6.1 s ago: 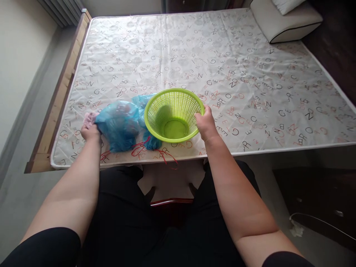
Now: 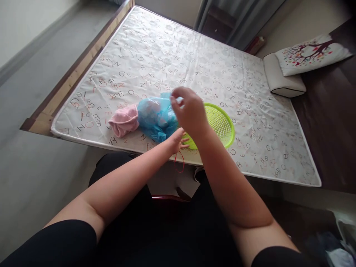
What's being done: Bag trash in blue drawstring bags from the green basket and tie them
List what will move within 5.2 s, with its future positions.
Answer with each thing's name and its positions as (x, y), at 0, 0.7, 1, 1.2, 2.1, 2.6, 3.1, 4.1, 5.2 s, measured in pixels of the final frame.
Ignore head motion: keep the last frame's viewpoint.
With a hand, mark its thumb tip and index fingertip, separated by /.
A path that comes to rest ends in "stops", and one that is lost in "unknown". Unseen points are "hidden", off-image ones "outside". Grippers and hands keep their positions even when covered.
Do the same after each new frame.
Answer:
green plastic basket: (217, 128) (217, 128) (217, 128) (214, 126) (232, 132) (232, 132) (231, 122) (226, 122) (226, 122)
empty blue drawstring bag: (167, 119) (171, 120) (185, 109) (189, 94) (234, 82) (194, 105) (198, 123) (192, 127) (192, 127)
right hand: (173, 98)/(169, 97) (239, 123)/(232, 120) (227, 128)/(236, 117) (224, 130)/(233, 117) (211, 116)/(230, 98) unknown

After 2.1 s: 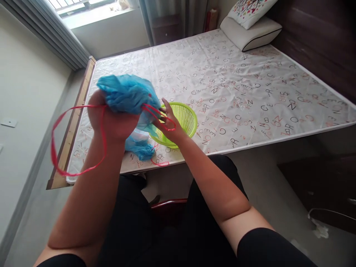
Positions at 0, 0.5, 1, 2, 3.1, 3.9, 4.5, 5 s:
green plastic basket: (179, 124) (179, 124) (174, 115) stops
empty blue drawstring bag: (129, 95) (121, 123) (140, 132) (139, 137) (145, 136) (144, 140) stops
left hand: (108, 86)/(119, 83) (111, 118)/(116, 119) (135, 126)/(137, 126) (147, 134)/(143, 133) (143, 128)/(141, 131) (143, 132)/(141, 131) (153, 135)/(152, 136) (151, 130)/(150, 135)

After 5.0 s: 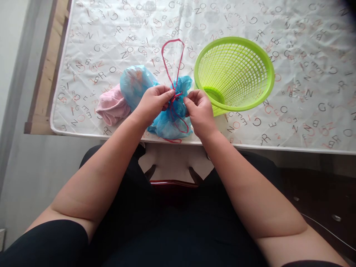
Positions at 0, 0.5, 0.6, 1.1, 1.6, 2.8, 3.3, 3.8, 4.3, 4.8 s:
empty blue drawstring bag: (176, 106) (175, 111) (175, 112) (177, 112) (177, 114) (177, 114) (177, 115) stops
left hand: (177, 91)/(173, 98) (186, 88)/(175, 97) (186, 90)/(175, 97) (185, 99)/(180, 99) (182, 100)/(180, 102) (181, 100)/(179, 98) (177, 102)/(179, 102) (177, 103)/(178, 102) (180, 102)/(181, 102) (185, 94)/(183, 100)
right hand: (183, 94)/(185, 98) (182, 101)/(181, 94) (184, 99)/(184, 97) (187, 97)/(185, 97) (191, 96)/(190, 97) (185, 99)/(183, 100) stops

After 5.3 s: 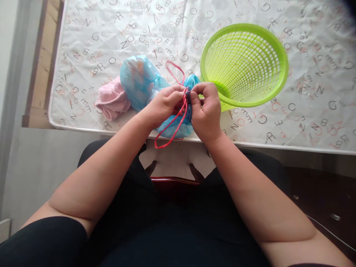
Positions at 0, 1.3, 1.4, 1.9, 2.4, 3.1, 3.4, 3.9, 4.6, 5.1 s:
empty blue drawstring bag: (181, 112) (173, 94) (172, 93) (172, 97) (169, 96) (176, 108) (176, 108) (173, 104) (177, 107) (178, 109)
left hand: (189, 90)/(188, 99) (159, 58)/(165, 73) (149, 53)/(158, 68) (155, 55)/(149, 71) (150, 61)/(144, 64) (183, 89)/(183, 89) (181, 91)/(180, 93) (131, 52)/(135, 63) (182, 82)/(175, 89) (184, 94)/(184, 94)

